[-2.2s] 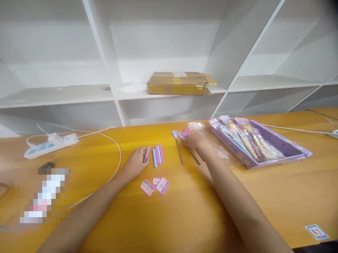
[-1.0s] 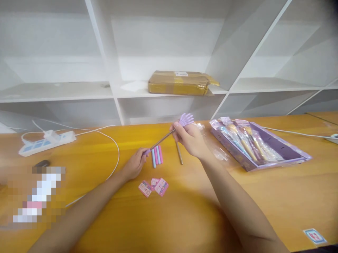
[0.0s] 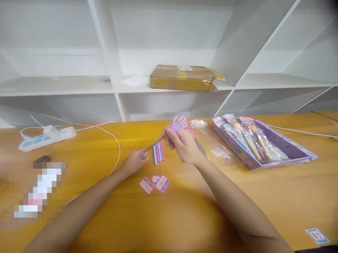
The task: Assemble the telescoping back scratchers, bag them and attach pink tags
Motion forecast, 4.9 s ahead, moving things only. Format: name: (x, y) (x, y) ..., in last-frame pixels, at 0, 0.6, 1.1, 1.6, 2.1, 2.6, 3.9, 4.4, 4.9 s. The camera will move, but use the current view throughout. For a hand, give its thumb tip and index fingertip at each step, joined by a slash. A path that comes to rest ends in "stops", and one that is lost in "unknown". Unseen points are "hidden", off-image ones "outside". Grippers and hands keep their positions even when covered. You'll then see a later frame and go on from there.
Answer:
purple handle grip: (143, 154) (144, 154) (144, 155) (146, 157) (146, 157) (146, 157) (148, 158) (140, 146) (136, 147)
telescoping rod with purple claw: (164, 137) (163, 140) (162, 136) (165, 144) (160, 149) (157, 152) (154, 155) (157, 139) (151, 143)
left hand: (146, 157)/(140, 159) (147, 158)/(140, 159) (147, 158)/(141, 159) (150, 158)/(142, 160) (154, 158)/(143, 161) (155, 157)/(143, 162) (156, 159)/(146, 163) (144, 146)/(142, 151) (136, 158)/(131, 157)
right hand: (167, 128)/(162, 140) (166, 129)/(163, 142) (176, 119)/(173, 130) (178, 127)/(173, 132) (168, 139)/(167, 143) (163, 142)/(163, 147) (156, 146)/(156, 150) (161, 140)/(163, 129) (166, 137)/(160, 141)

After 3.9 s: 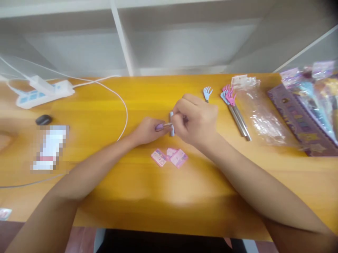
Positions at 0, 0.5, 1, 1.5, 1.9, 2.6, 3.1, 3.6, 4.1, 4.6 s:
purple handle grip: (159, 127) (150, 111) (143, 111) (155, 103) (148, 99) (69, 67) (67, 66) (60, 66) (73, 70) (148, 97)
telescoping rod with purple claw: (169, 124) (179, 99) (169, 106) (174, 97) (172, 95) (198, 45) (199, 39) (190, 37) (188, 48) (176, 86)
left hand: (170, 129)/(156, 133) (155, 111)/(152, 118) (143, 129)/(136, 126) (147, 104)/(146, 110) (140, 93)/(138, 101) (64, 66)/(68, 79) (61, 65)/(64, 78) (54, 66)/(59, 78) (69, 69)/(71, 79) (140, 100)/(142, 106)
right hand: (174, 112)/(173, 117) (186, 101)/(190, 81) (205, 94)/(187, 102) (197, 90)/(188, 98) (206, 82)/(192, 90) outside outside outside outside (220, 75)/(207, 79)

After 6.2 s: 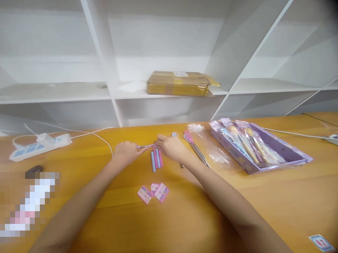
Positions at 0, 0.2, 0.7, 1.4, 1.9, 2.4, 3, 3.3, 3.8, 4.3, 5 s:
purple handle grip: (138, 148) (137, 147) (136, 145) (110, 133) (89, 130) (95, 129) (93, 129) (98, 132) (115, 135) (136, 144) (138, 147)
telescoping rod with purple claw: (149, 146) (149, 144) (147, 144) (153, 126) (156, 121) (164, 117) (163, 117) (163, 120) (161, 123) (155, 134) (150, 143)
left hand: (148, 148)/(135, 153) (147, 146)/(134, 152) (147, 146)/(132, 150) (121, 133)/(109, 140) (100, 130)/(88, 139) (105, 130)/(93, 139) (105, 129)/(93, 138) (108, 131)/(95, 140) (124, 134)/(112, 142) (142, 140)/(133, 148) (146, 146)/(135, 152)
right hand: (155, 146)/(158, 147) (154, 144)/(158, 145) (153, 144)/(158, 145) (187, 121)/(186, 122) (214, 115)/(211, 116) (224, 109)/(223, 106) (228, 111)/(221, 111) (225, 113)/(218, 113) (202, 117)/(197, 117) (172, 132)/(171, 132) (155, 143)/(159, 143)

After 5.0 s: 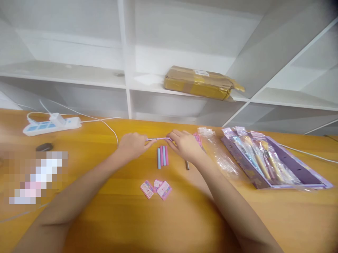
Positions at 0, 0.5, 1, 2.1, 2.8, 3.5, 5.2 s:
purple handle grip: (147, 140) (147, 142) (146, 138) (100, 116) (103, 116) (99, 116) (136, 137)
telescoping rod with purple claw: (160, 138) (157, 142) (157, 139) (163, 118) (170, 119) (166, 118) (143, 124)
left hand: (156, 141)/(143, 145) (158, 143)/(143, 145) (155, 141)/(141, 141) (98, 115)/(96, 119) (102, 117)/(96, 123) (99, 116)/(93, 121) (137, 139)/(137, 137)
right hand: (166, 139)/(169, 140) (162, 144)/(163, 144) (164, 141)/(165, 141) (219, 121)/(216, 122) (228, 122)/(228, 123) (227, 121)/(229, 123) (218, 144)/(228, 142)

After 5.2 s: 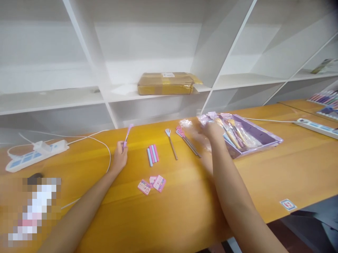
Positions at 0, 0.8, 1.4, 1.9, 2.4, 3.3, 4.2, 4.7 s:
purple handle grip: (125, 145) (147, 159) (143, 154) (187, 149) (174, 166) (174, 165) (169, 171) (171, 172)
telescoping rod with purple claw: (129, 131) (152, 144) (148, 136) (209, 133) (164, 164) (163, 159) (157, 164) (161, 165)
clear plastic bag: (204, 125) (154, 144) (130, 139) (127, 139) (125, 139) (116, 144) (126, 146) (130, 149)
left hand: (126, 146)/(126, 145) (158, 165)/(156, 154) (153, 156)/(154, 160) (151, 155)/(153, 157) (145, 149)/(144, 149) (145, 150)/(143, 156) (158, 163)/(157, 161) (155, 160)/(157, 159)
right hand: (197, 133)/(205, 129) (152, 130)/(155, 137) (156, 140)/(156, 140) (199, 141)/(194, 143) (171, 166)/(169, 165) (172, 165)/(168, 165) (165, 170)/(164, 168) (164, 170)/(162, 159)

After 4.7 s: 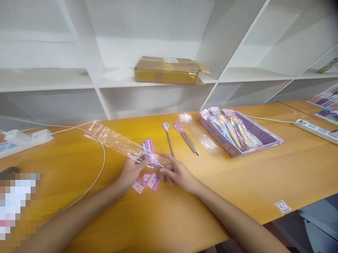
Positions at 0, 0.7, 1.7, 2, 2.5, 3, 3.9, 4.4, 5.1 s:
purple handle grip: (167, 171) (170, 165) (159, 154) (151, 157) (141, 155) (143, 156) (150, 163) (151, 164) (154, 167)
telescoping rod with purple claw: (156, 162) (153, 156) (133, 142) (124, 146) (122, 142) (130, 144) (137, 145) (135, 144) (133, 148)
clear plastic bag: (121, 144) (121, 138) (113, 132) (125, 146) (132, 150) (137, 151) (141, 152) (140, 150) (139, 153)
left hand: (150, 158)/(152, 156) (144, 150)/(142, 148) (133, 142)/(132, 141) (149, 155)/(148, 155) (150, 156)/(149, 158) (151, 158)/(150, 159) (162, 177)/(161, 170) (163, 177)/(160, 169) (163, 175)/(162, 171)
right hand: (160, 169)/(158, 156) (167, 159)/(168, 146) (169, 160)/(161, 154) (164, 163)/(167, 160) (161, 173)/(164, 163) (161, 185)/(159, 172) (163, 172)/(161, 162) (164, 169)/(163, 160) (164, 168)/(168, 171)

